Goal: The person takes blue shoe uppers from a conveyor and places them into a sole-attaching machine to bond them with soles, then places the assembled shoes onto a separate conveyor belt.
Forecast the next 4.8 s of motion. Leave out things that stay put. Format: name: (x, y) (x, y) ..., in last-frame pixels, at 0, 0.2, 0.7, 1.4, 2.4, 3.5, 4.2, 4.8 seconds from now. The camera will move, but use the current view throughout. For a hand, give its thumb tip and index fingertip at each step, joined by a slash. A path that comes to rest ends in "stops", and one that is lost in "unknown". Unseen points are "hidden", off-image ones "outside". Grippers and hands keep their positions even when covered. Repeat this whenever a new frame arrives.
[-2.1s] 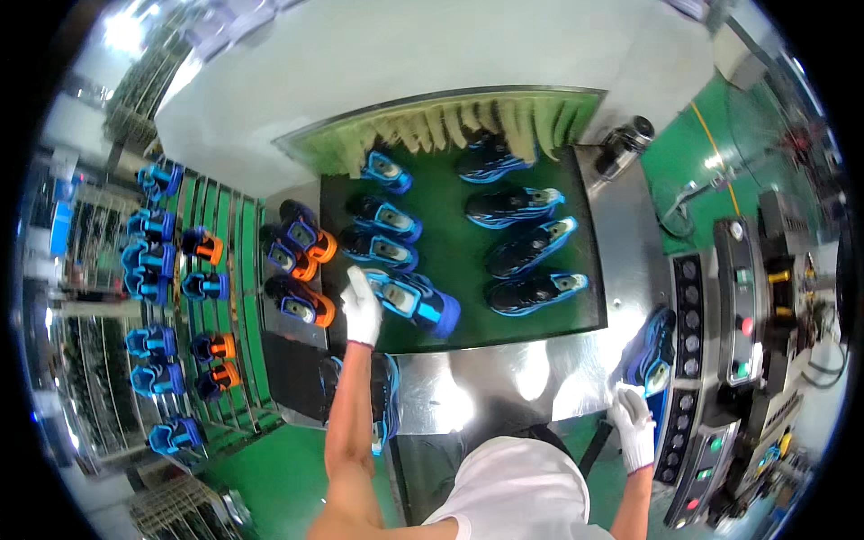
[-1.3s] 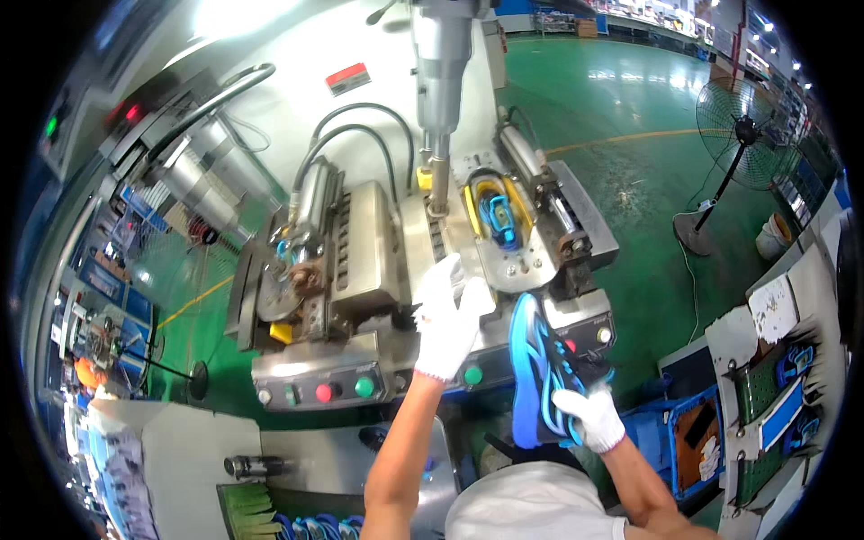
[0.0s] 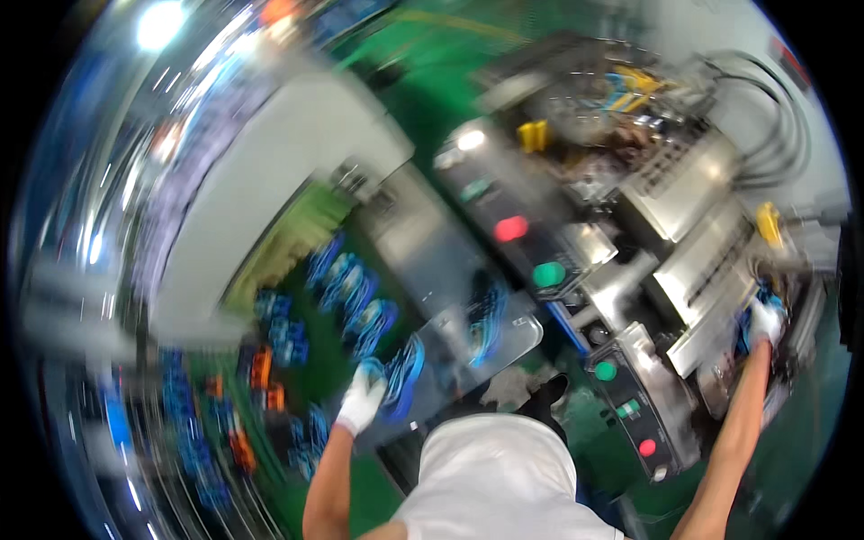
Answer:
black and blue sneaker: (761, 313) (752, 305) (784, 321) stops
black and blue sneaker: (398, 375) (406, 381) (364, 390) (336, 424) stops
black and blue sneaker: (621, 92) (621, 92) (621, 92) (621, 92) (621, 92) (621, 92) (618, 132) (432, 277)
black and blue sneaker: (370, 328) (370, 328) (370, 328) (374, 327) (569, 336) (615, 305) (636, 345) (639, 156)
left hand: (391, 379)/(377, 357) (422, 391)/(397, 381) (370, 409)/(357, 401) (386, 323)/(372, 316) (482, 243)/(467, 202) (552, 181)/(562, 152) (621, 132)/(604, 105) (424, 318)/(405, 297)
right hand: (749, 294)/(752, 300) (756, 307)/(770, 301) (605, 358)/(635, 321) (501, 417)/(526, 386) (578, 384)/(598, 342) (606, 349)/(617, 321) (611, 388)/(626, 374) (620, 139)/(622, 136)

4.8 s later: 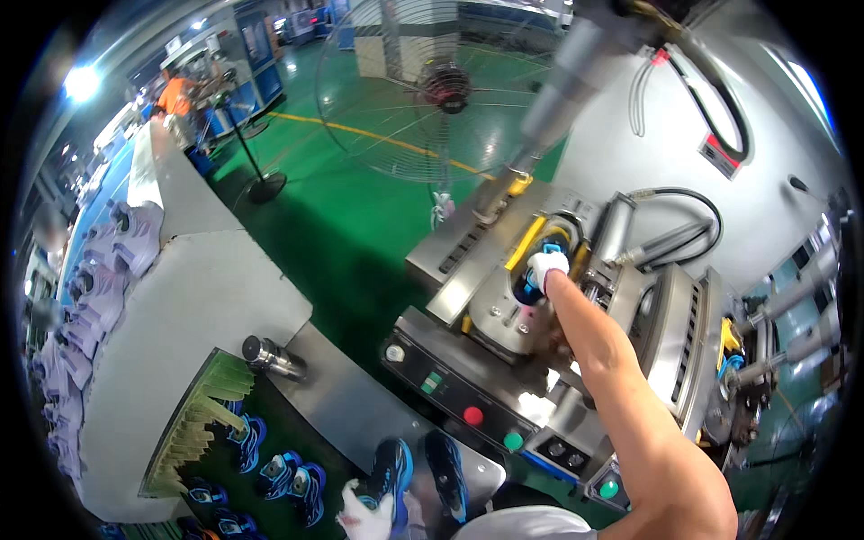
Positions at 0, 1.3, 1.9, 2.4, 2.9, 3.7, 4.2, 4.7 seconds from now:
black and blue sneaker: (447, 472) (434, 469) outside hidden hidden hidden hidden hidden
black and blue sneaker: (390, 479) (355, 525) outside hidden hidden hidden hidden hidden
black and blue sneaker: (540, 267) (522, 235) stops
left hand: (384, 505)/(351, 489) (389, 531)/(360, 520) outside outside outside outside outside outside
right hand: (517, 254)/(518, 250) (444, 490)/(457, 465) outside unknown

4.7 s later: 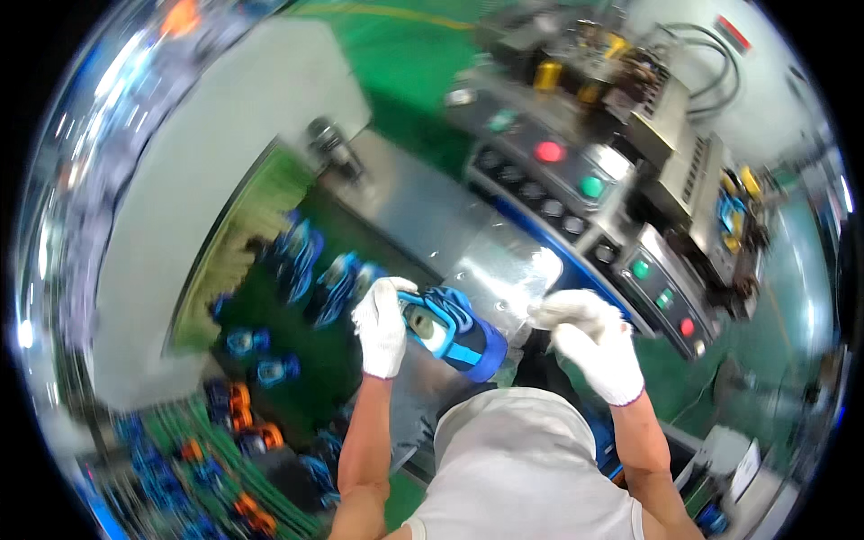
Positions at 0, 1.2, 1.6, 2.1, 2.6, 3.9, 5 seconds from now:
black and blue sneaker: (730, 213) (726, 204) (639, 282) (457, 292) (474, 290) stops
black and blue sneaker: (452, 331) (741, 326) (728, 214) (712, 197) (747, 201) stops
black and blue sneaker: (362, 290) (362, 290) (362, 290) (362, 290) (368, 313) (614, 184) (691, 189)
left hand: (388, 283)/(410, 290) (719, 195)/(713, 197) (605, 284)/(598, 253) (476, 313)/(447, 303) (376, 296)/(356, 310) (634, 114)/(632, 69) (579, 85)/(583, 72)
right hand: (551, 332)/(542, 306) (731, 351)/(725, 349) (719, 204)/(719, 208) (706, 204)/(717, 198) (619, 286)/(636, 247) (631, 214)/(615, 202) (703, 229)/(682, 197)

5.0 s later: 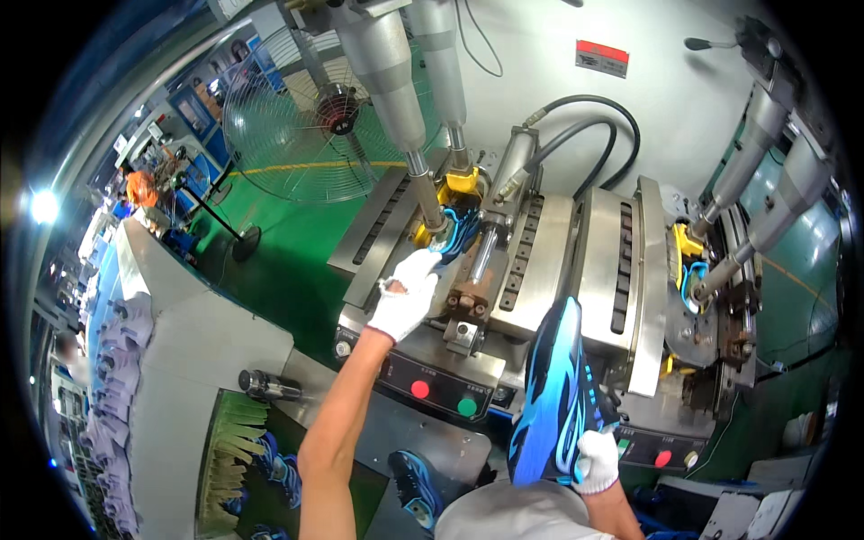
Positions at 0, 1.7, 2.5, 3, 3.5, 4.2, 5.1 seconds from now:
black and blue sneaker: (417, 489) (417, 489) (404, 484) (521, 539) hidden hidden hidden
black and blue sneaker: (456, 229) (391, 487) (375, 518) (487, 496) outside hidden hidden
black and blue sneaker: (556, 398) (494, 216) (447, 214) stops
left hand: (432, 280)/(433, 258) (416, 501)/(393, 504) (387, 531)/(384, 533) (479, 525)/(460, 506) outside outside/(651, 532) outside
right hand: (577, 442)/(562, 390) (471, 207)/(472, 210) (425, 498)/(445, 486) (515, 533)/(526, 528) outside outside (534, 491)/(544, 478)

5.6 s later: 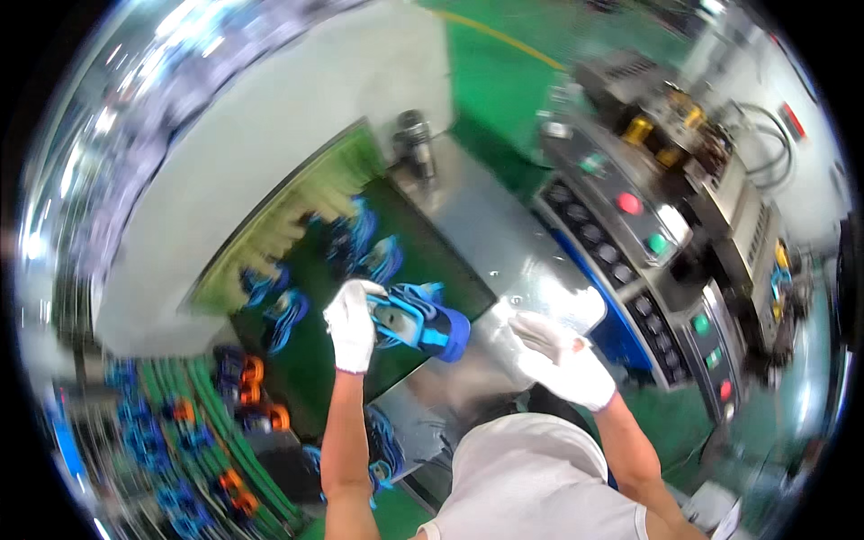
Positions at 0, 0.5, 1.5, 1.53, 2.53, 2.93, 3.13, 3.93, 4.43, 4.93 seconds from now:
black and blue sneaker: (779, 277) (779, 277) (732, 291) (724, 292) (533, 316) stops
black and blue sneaker: (419, 321) (742, 363) (780, 314) (777, 299) (772, 280) stops
black and blue sneaker: (403, 308) (403, 308) (403, 308) (403, 308) (403, 308) (410, 318) (421, 332) (662, 281) (715, 272) (712, 256)
left hand: (351, 287)/(375, 295) (757, 316)/(778, 302) (719, 282)/(715, 266) (709, 286)/(705, 269) (467, 330)/(431, 319) (401, 317)/(387, 312) (379, 311)/(385, 308) (718, 209)/(724, 170) (646, 178)/(644, 150) (667, 146)/(672, 126)
right hand: (517, 368)/(519, 317) (718, 370)/(715, 350) (771, 315)/(767, 317) (770, 298)/(767, 300) (658, 330)/(681, 294) (602, 368)/(620, 338) (580, 351)/(590, 317) (679, 296)/(663, 285) (721, 304)/(712, 278) (717, 296)/(713, 277)

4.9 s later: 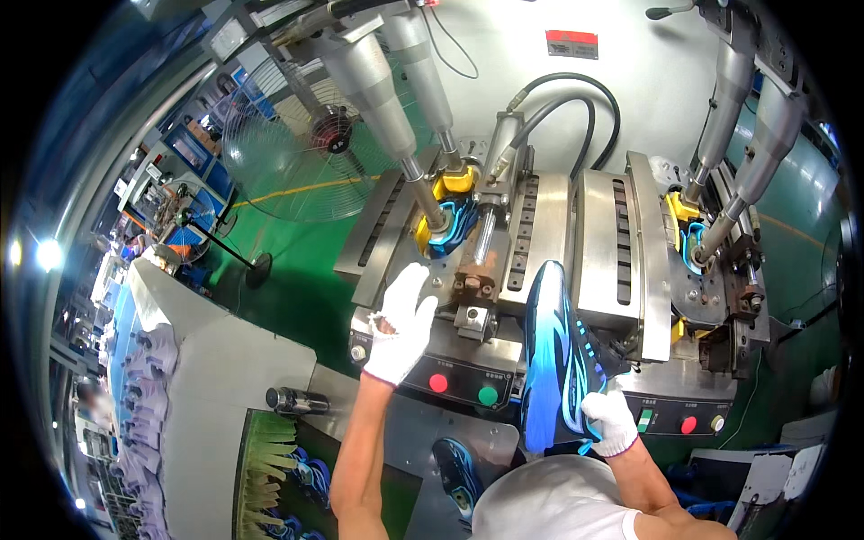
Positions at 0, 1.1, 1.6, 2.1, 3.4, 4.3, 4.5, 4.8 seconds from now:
black and blue sneaker: (459, 477) (459, 477) (459, 477) (459, 477) (605, 522) hidden hidden hidden
black and blue sneaker: (452, 225) (436, 231) (388, 469) (421, 493) (569, 496) hidden hidden hidden
black and blue sneaker: (560, 362) (546, 327) (482, 237) (453, 244) hidden hidden hidden hidden
left hand: (432, 301)/(425, 272) (429, 251)/(409, 221) (397, 479)/(375, 468) (446, 508)/(406, 513) (544, 528)/(533, 497) unknown
right hand: (584, 404)/(583, 370) (563, 353)/(563, 336) (476, 231)/(482, 227) (447, 230)/(452, 223) (600, 535)/(617, 520) unknown

